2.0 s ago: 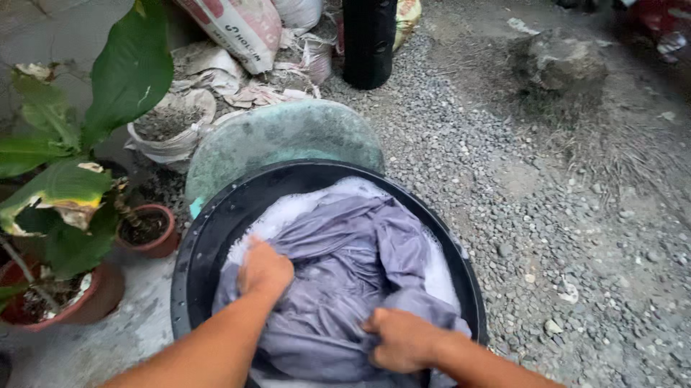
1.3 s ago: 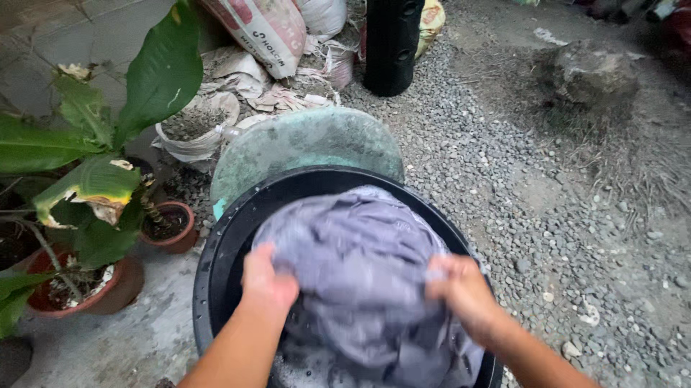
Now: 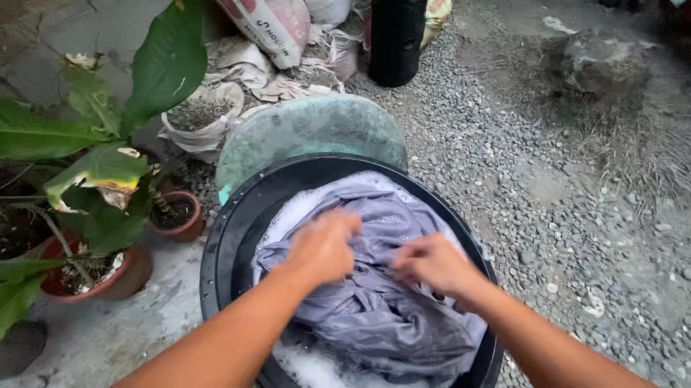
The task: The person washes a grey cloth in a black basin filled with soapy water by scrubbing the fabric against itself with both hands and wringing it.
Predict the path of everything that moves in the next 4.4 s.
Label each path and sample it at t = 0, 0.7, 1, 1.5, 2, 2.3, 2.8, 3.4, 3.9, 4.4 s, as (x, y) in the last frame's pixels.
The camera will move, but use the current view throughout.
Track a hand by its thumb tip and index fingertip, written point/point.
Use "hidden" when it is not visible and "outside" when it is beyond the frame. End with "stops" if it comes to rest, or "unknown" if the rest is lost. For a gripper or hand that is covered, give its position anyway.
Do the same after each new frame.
grey cloth: (373, 289) (376, 271) (354, 278) (355, 280) (377, 271) (367, 280) (380, 270) (366, 278) (367, 269) (369, 271)
left hand: (345, 245)/(356, 228) (290, 237)/(277, 214) (346, 307)/(340, 284) (336, 300)/(329, 291) (310, 266)/(319, 248) (313, 257)/(317, 245) (312, 261)/(316, 249) (354, 239)/(345, 250) (344, 292)/(352, 292) (345, 238)/(348, 257)
right hand: (397, 267)/(396, 269) (445, 273)/(442, 274) (391, 287)/(390, 260) (414, 261)/(407, 239) (440, 235)/(443, 226) (431, 251)/(419, 223) (419, 249)/(406, 234) (403, 191)/(398, 191) (408, 272)/(379, 260) (418, 180)/(416, 178)

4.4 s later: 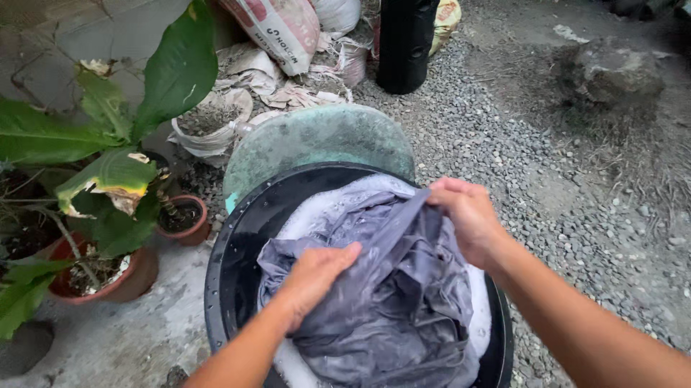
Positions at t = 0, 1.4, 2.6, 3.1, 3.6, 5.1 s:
left hand: (351, 255)/(354, 274) (327, 331)/(317, 326) (323, 258)/(312, 245) (337, 206)/(342, 211) (359, 284)/(343, 289) (353, 292)/(344, 285)
right hand: (428, 198)/(426, 196) (482, 259)/(478, 263) (451, 243)/(448, 231) (412, 220)/(405, 211) (415, 266)/(424, 269) (443, 200)/(445, 208)

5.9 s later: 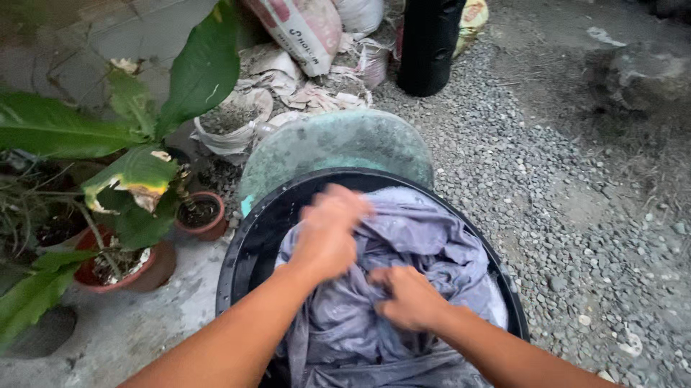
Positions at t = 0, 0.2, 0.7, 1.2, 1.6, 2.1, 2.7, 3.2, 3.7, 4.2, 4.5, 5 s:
grey cloth: (383, 291) (379, 295) (381, 292) (384, 303) (377, 308) (390, 314) (388, 296) (385, 307) (396, 314) (392, 323) (399, 318) (372, 324)
left hand: (346, 241)/(354, 218) (311, 276)/(298, 261) (347, 319)/(337, 306) (345, 290)/(334, 284) (350, 260)/(339, 231) (370, 210)/(361, 210) (378, 134)/(384, 148) (396, 213)/(415, 221) (403, 217)/(415, 221) (392, 178)/(403, 187) (428, 203)/(443, 214) (393, 230)/(408, 245)
right hand: (381, 306)/(373, 289) (429, 334)/(429, 333) (384, 308)/(392, 292) (477, 236)/(460, 240) (417, 298)/(424, 294) (451, 214)/(445, 232) (419, 293)/(420, 260) (364, 227)/(370, 240) (391, 227)/(406, 226) (380, 207)/(395, 214) (443, 194)/(449, 206) (399, 215)/(404, 231)

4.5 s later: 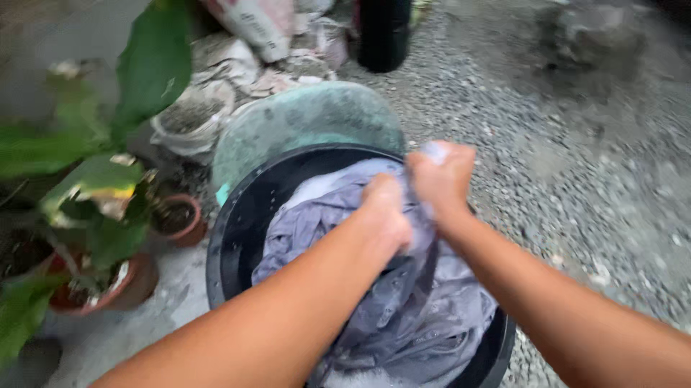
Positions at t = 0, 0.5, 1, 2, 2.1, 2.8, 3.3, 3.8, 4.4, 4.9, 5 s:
grey cloth: (389, 280) (364, 289) (346, 282) (349, 272) (351, 271) (355, 270) (351, 278) (360, 272) (350, 273) (349, 283) (358, 284)
left hand: (400, 168)/(415, 177) (371, 199)/(387, 212) (278, 181)/(310, 193) (338, 106)/(351, 127) (280, 94)/(308, 110) (370, 189)/(390, 193) (371, 190)/(389, 195) (380, 196)/(397, 201) (372, 203)/(388, 208) (375, 184)/(391, 190) (383, 187)/(398, 194)
right hand: (411, 154)/(419, 165) (372, 178)/(380, 193) (400, 174)/(403, 203) (389, 246)/(409, 216) (400, 245)/(399, 216) (350, 214)/(359, 221) (343, 223)/(355, 231) (366, 206)/(382, 207) (341, 226)/(353, 227) (348, 211)/(360, 212) (361, 196)/(374, 195)

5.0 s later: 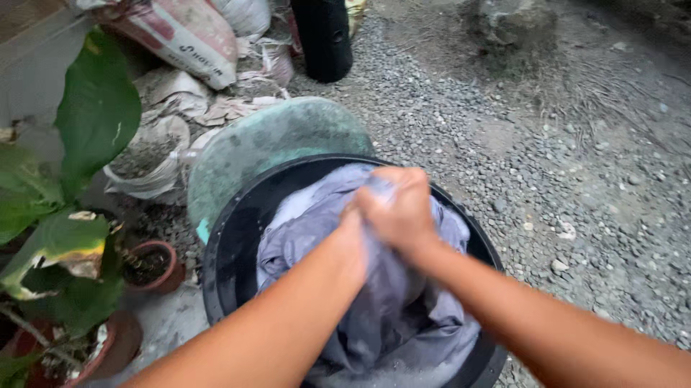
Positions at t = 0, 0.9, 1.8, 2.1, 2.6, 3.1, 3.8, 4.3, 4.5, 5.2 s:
grey cloth: (373, 278) (379, 272) (397, 265) (397, 256) (388, 259) (409, 250) (399, 264) (397, 263) (398, 263) (393, 261)
left hand: (377, 182)/(391, 186) (300, 215)/(284, 225) (373, 218)/(374, 200) (358, 222)/(358, 208) (377, 278)/(370, 264) (370, 170)/(369, 176) (363, 184)/(400, 186) (363, 187)/(400, 188) (364, 194)/(399, 195) (383, 189)/(416, 190)
right hand: (364, 191)/(375, 189) (429, 182)/(422, 184) (436, 181)/(433, 197) (465, 180)/(453, 183) (451, 255)/(446, 246) (453, 165)/(442, 156) (398, 167)/(412, 169) (383, 176)/(402, 165) (383, 184)/(398, 184) (395, 164)/(408, 177)

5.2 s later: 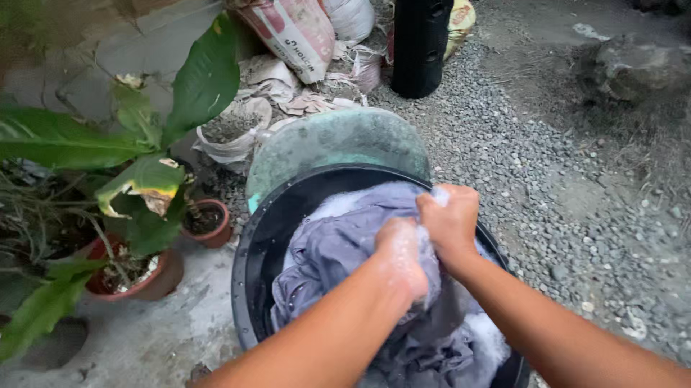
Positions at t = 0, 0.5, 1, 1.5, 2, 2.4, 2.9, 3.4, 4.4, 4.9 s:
left hand: (402, 216)/(435, 227) (410, 217)/(442, 226) (409, 210)/(438, 218) (411, 218)/(438, 225) (411, 215)/(436, 222) (403, 211)/(425, 217) (406, 214)/(426, 220) (414, 213)/(433, 219) (405, 215)/(420, 222) (425, 204)/(437, 212)
right hand: (417, 194)/(425, 211) (419, 195)/(429, 210) (416, 192)/(425, 211) (412, 200)/(422, 220) (419, 195)/(427, 214) (391, 204)/(400, 216) (397, 202)/(402, 216) (407, 206)/(413, 217) (387, 209)/(392, 217) (398, 194)/(404, 210)

